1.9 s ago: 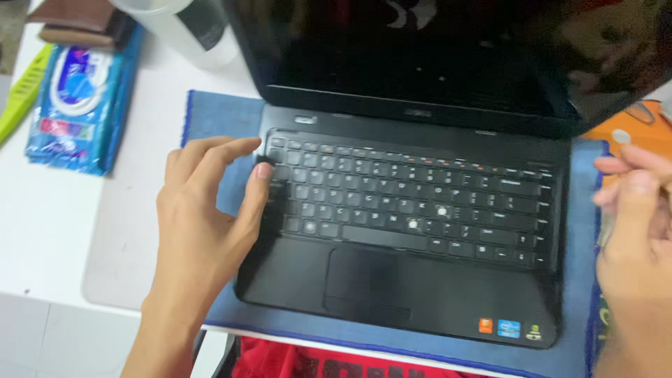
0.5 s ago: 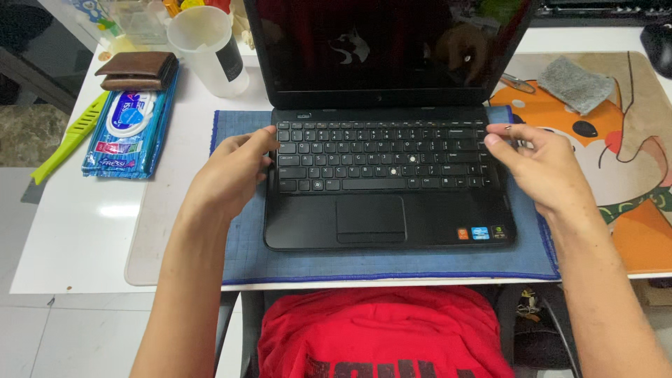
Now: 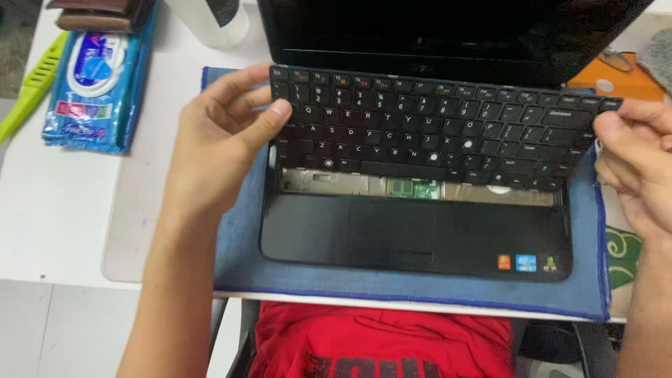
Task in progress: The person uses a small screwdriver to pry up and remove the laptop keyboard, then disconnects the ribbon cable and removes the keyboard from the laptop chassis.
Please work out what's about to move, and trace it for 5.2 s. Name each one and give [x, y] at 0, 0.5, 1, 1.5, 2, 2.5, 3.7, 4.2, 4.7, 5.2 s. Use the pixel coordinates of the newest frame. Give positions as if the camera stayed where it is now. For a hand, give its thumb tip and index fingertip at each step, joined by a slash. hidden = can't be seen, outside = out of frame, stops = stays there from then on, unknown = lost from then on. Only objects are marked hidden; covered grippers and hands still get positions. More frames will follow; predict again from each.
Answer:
black laptop keyboard: [436, 128] [437, 73] [425, 60] [423, 59] [424, 61] [427, 74] [418, 68] [417, 62] [424, 69] [431, 67]
small silver screwdriver: [602, 149] [611, 167] [620, 184] [465, 212] [447, 212] [442, 190] [472, 177] [456, 182] [451, 177] [449, 168]
left hand: [285, 114]/[276, 76] [282, 65]/[270, 35] [278, 50]/[257, 27] [288, 48]/[282, 28] [292, 45]/[286, 26] [294, 46]/[292, 42] [288, 47]/[285, 22] [286, 46]/[283, 40] [290, 50]/[283, 31] [291, 49]/[283, 26]

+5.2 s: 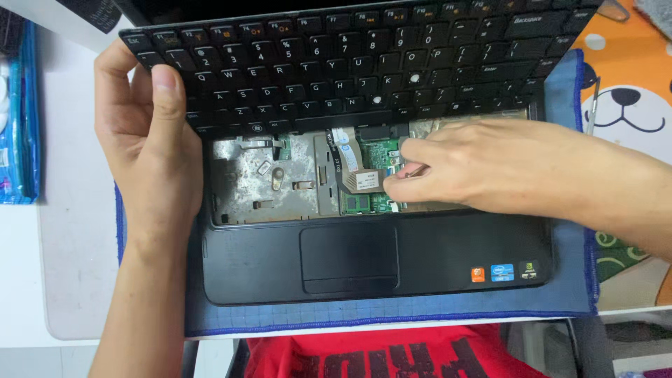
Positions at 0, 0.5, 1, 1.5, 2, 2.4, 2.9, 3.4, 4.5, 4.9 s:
black laptop keyboard: [362, 71] [361, 64] [354, 65] [349, 68] [396, 40] [400, 17] [433, 20] [658, 73] outside outside
small silver screwdriver: [414, 171] [416, 181] [418, 193] [414, 200] [408, 194] [389, 187] [491, 167] hidden outside outside
left hand: [167, 80]/[159, 42] [162, 80]/[153, 42] [154, 81]/[154, 48] [152, 88]/[146, 46] [139, 85]/[142, 34] [121, 70]/[126, 33] [130, 90]/[136, 39] [275, 142]/[300, 80] outside outside
right hand: [450, 164]/[420, 191] [453, 171]/[398, 176] [408, 187]/[398, 181] [381, 207]/[379, 173] [376, 202]/[375, 174] [359, 182]/[348, 154] [420, 216]/[415, 153] [644, 376]/[570, 142] outside outside

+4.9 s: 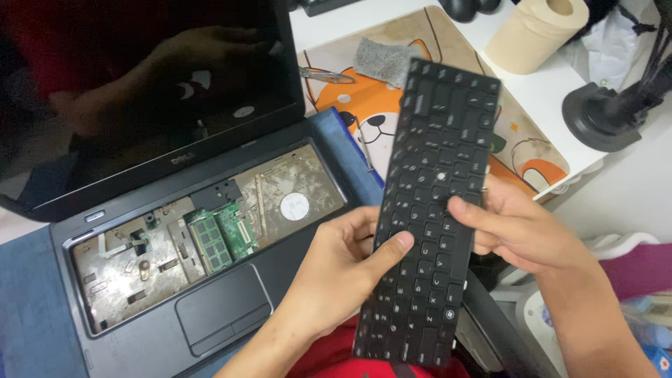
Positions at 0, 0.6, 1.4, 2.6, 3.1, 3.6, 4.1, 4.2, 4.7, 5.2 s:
black laptop keyboard: [430, 210] [460, 211] [595, 112] [595, 62] [581, 72] [486, 71] stops
small silver screwdriver: [484, 191] [492, 198] [505, 184] hidden [646, 174] [520, 159] [368, 142] [359, 168] hidden hidden
small silver screwdriver with dark tip: [364, 147] [364, 147] [364, 147] [364, 147] [364, 147] [364, 147] [364, 147] [364, 147] [374, 133] [361, 132]
left hand: [410, 242]/[416, 227] [425, 234]/[423, 243] [478, 120]/[448, 54] [507, 23]/outside [445, 98]/[467, 81] [134, 302]/[158, 269] [64, 347]/[85, 324] [65, 346]/[88, 323] [115, 320]/[126, 292] [176, 297]/[180, 265]
right hand: [457, 209]/[447, 202] [459, 221]/[459, 223] [557, 148]/[555, 156] [653, 152]/[647, 173] [633, 157]/[626, 170] [520, 150]/[516, 127] [379, 162]/[374, 154] [367, 187]/[362, 167] [382, 149]/[386, 120] [380, 132]/[375, 105]

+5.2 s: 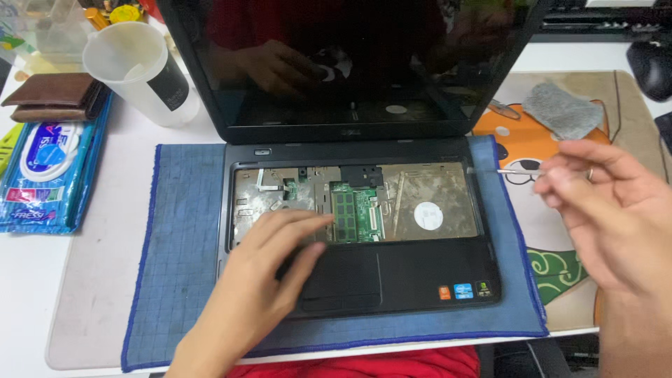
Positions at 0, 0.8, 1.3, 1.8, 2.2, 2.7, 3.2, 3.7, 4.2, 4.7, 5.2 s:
small silver screwdriver with dark tip: [530, 172] [396, 168] [383, 171] [383, 169] [387, 170] [387, 174] [380, 175] [378, 181] [389, 184] [408, 175] [431, 163]
left hand: [321, 254]/[334, 227] [360, 252]/[354, 221] [360, 252]/[353, 220] [361, 250]/[355, 220] [362, 251]/[355, 221] [362, 252]/[356, 221] [363, 252]/[354, 222] [356, 242]/[353, 221] [358, 212]/[372, 179] [350, 194]/[362, 152] [369, 200]/[375, 198]
right hand: [556, 181]/[562, 152] [407, 188]/[420, 181] [392, 188]/[401, 185] [387, 187]/[400, 180] [392, 184]/[404, 173] [384, 180]/[393, 167] [387, 180]/[398, 165] [389, 181]/[403, 164] [402, 177]/[407, 162] [406, 180]/[407, 158] [442, 167]/[452, 150]

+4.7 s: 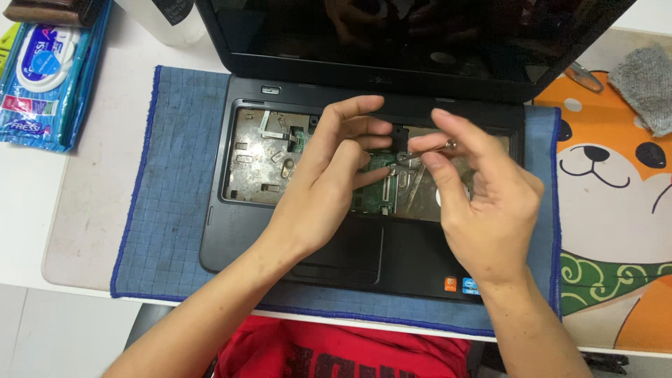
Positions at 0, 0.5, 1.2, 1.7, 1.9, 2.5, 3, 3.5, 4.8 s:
small silver screwdriver with dark tip: [428, 151] [462, 141] [468, 138] [476, 134] [479, 132] [475, 137] [478, 142] [469, 147] [470, 138]
left hand: [357, 160]/[382, 109] [381, 169]/[388, 168] [386, 182]/[382, 183] [388, 181]/[377, 180] [388, 180]/[374, 185] [380, 179]/[377, 180] [380, 175]/[379, 180] [360, 194]/[373, 191] [377, 181]/[371, 191]
right hand: [429, 154]/[435, 125] [478, 143]/[497, 123] [489, 138]/[507, 119] [497, 136]/[512, 111] [499, 134]/[515, 109] [495, 131]/[520, 116] [497, 139]/[522, 125] [488, 143]/[511, 130] [488, 128]/[509, 113]

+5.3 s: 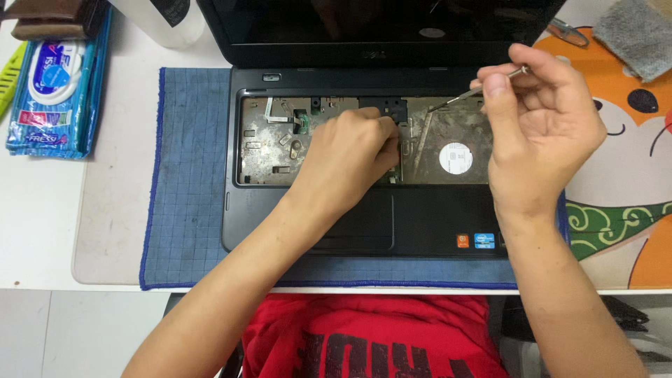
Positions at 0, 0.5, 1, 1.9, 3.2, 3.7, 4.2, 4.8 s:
small silver screwdriver with dark tip: [478, 90] [486, 87] [478, 96] [478, 97] [482, 94] [471, 100] [472, 103] [477, 101]
left hand: [385, 146]/[377, 155] [384, 143]/[384, 148] [388, 155]/[393, 157] [376, 109]/[376, 112] [387, 143]/[384, 149] [392, 160]/[393, 152] [383, 153]/[394, 158] [389, 156]/[392, 148]

